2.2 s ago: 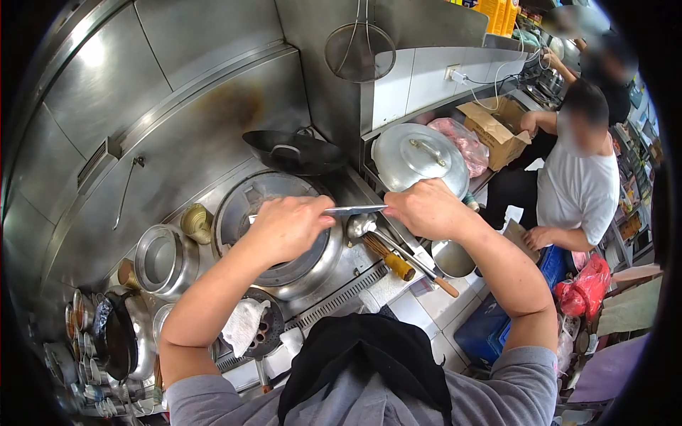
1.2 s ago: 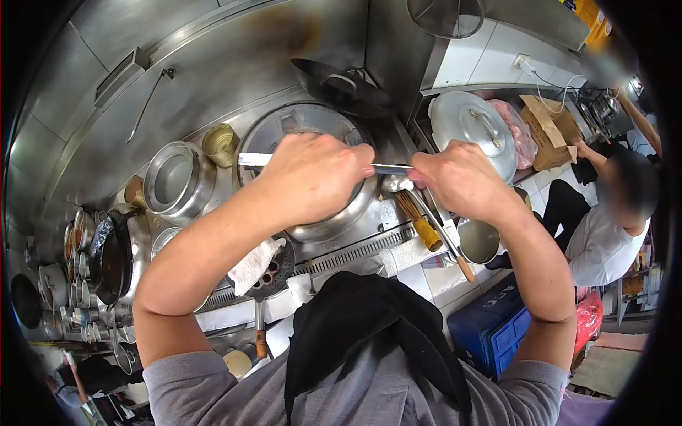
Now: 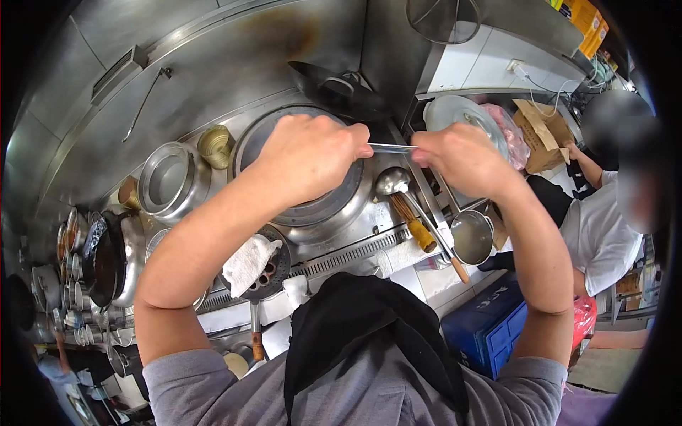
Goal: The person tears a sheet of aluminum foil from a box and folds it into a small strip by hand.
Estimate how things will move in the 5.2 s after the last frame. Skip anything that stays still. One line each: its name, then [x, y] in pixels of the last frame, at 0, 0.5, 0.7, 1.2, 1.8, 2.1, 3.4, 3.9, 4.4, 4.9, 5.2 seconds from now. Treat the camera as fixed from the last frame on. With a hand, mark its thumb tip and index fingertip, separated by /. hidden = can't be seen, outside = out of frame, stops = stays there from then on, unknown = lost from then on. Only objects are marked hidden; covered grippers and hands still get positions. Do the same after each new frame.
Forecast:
folded aluminum foil strip: [382, 148] [392, 168] [431, 167] [444, 176] [427, 132] [430, 141] [397, 205] [415, 202] [411, 219] [402, 219] [408, 219]
left hand: [355, 150]/[342, 149] [321, 166]/[312, 168] [317, 140]/[307, 139] [399, 178]/[395, 176] [424, 149]/[427, 156] [417, 161]/[421, 162] [407, 206]/[409, 188] [381, 218]/[381, 209] [364, 213]/[367, 208] [372, 219]/[373, 210] [371, 220]/[372, 214]
right hand: [420, 159]/[427, 158] [459, 177]/[466, 176] [478, 183]/[482, 183] [487, 188]/[490, 186] [441, 159]/[439, 148] [425, 154]/[427, 152] [441, 185]/[431, 172] [455, 190]/[446, 173] [447, 234]/[452, 221] [436, 235]/[442, 229] [441, 232]/[447, 228]

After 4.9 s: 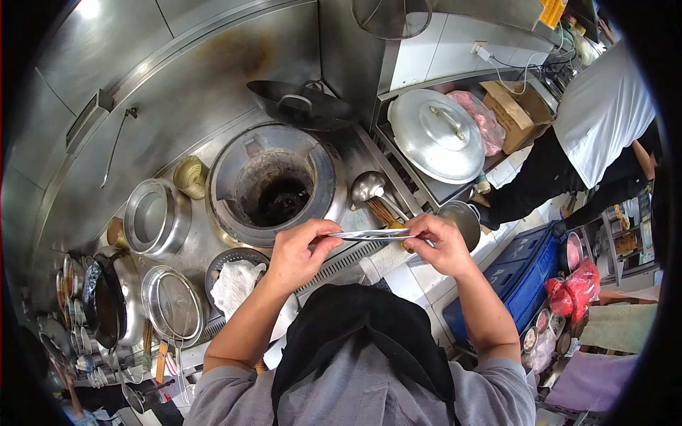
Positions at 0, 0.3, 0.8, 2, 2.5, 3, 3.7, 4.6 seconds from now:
folded aluminum foil strip: [368, 234] [372, 234] [371, 233] [370, 231] [368, 226] [369, 227] [384, 228] [372, 238]
left hand: [336, 240]/[335, 232] [335, 241]/[335, 235] [334, 245]/[334, 238] [331, 235]/[332, 229] [330, 228]/[335, 223] [334, 225]/[338, 223] [375, 229]/[369, 230] [364, 242]/[359, 243]
right hand: [406, 244]/[411, 237] [410, 241]/[415, 236] [409, 237]/[416, 235] [408, 229]/[412, 226] [402, 223]/[406, 221] [394, 231]/[398, 229] [390, 235]/[399, 235] [380, 242]/[388, 242]

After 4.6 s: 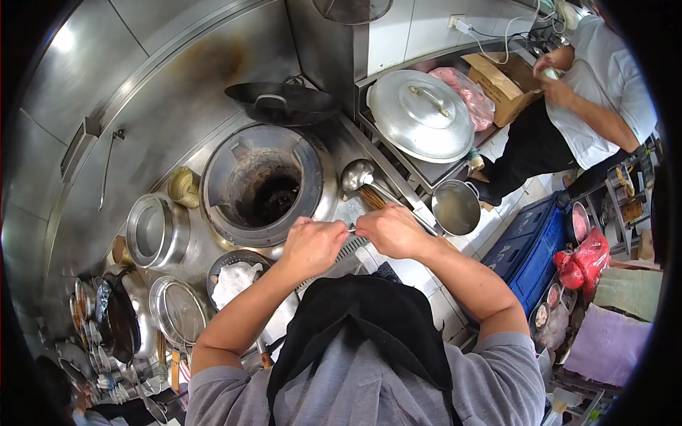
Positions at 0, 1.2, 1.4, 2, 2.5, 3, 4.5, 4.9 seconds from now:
folded aluminum foil strip: [352, 229] [323, 239] [330, 233] [329, 220] [322, 197] [317, 181] [350, 192] [348, 196]
left hand: [344, 233]/[339, 235] [305, 247]/[303, 247] [322, 238]/[320, 239] [323, 232]/[326, 237] [324, 209]/[332, 210] [317, 190]/[315, 186] [334, 200]/[349, 191] [342, 204]/[348, 198]
right hand: [360, 232]/[369, 231] [344, 228]/[347, 229] [343, 226]/[347, 226] [340, 212]/[344, 206] [321, 204]/[328, 205] [320, 192]/[317, 182] [356, 174]/[349, 179] [357, 181]/[348, 182]

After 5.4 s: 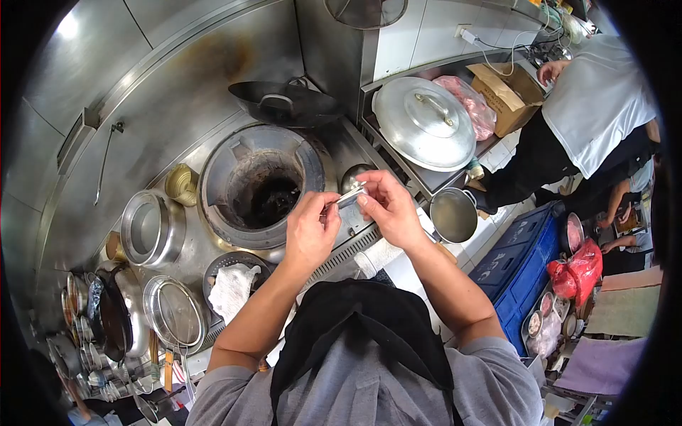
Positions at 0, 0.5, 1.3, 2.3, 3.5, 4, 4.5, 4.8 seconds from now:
folded aluminum foil strip: [348, 197] [353, 206] [339, 209] [331, 217] [328, 215] [331, 210] [337, 193] [334, 196]
left hand: [333, 205]/[335, 197] [333, 210]/[336, 198] [324, 211]/[324, 205] [320, 227]/[319, 226] [319, 220]/[320, 220] [324, 220]/[327, 218] [337, 204]/[334, 200] [331, 199]/[329, 193]
right hand: [362, 196]/[361, 179] [354, 213]/[351, 199] [344, 214]/[345, 212] [334, 218]/[339, 214] [349, 215]/[345, 215] [342, 207]/[343, 203] [336, 195]/[336, 194] [333, 196]/[333, 186]

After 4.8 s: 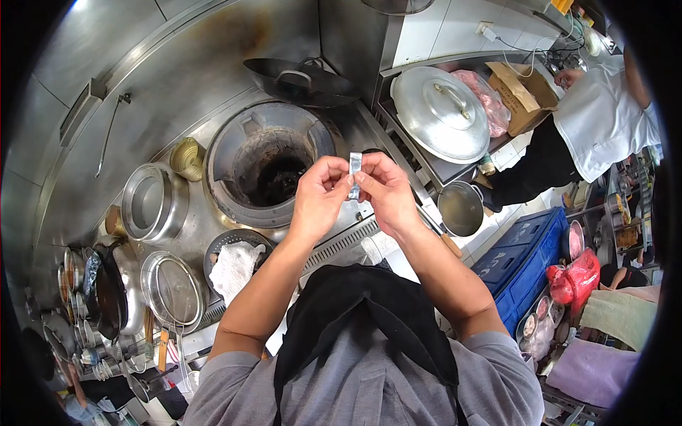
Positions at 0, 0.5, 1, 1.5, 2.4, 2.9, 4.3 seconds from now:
folded aluminum foil strip: [355, 175] [354, 176] [356, 193] [362, 195] [373, 213] [414, 230] [357, 249]
left hand: [351, 178]/[350, 171] [353, 180]/[350, 170] [354, 184]/[353, 175] [356, 188]/[357, 174] [367, 227]/[369, 205] [409, 237]/[410, 228] [351, 250]/[347, 248]
right hand: [355, 175]/[355, 164] [356, 182]/[357, 167] [359, 186]/[360, 184] [368, 185]/[361, 183] [374, 219]/[375, 205] [421, 235]/[420, 231] [360, 256]/[363, 252]

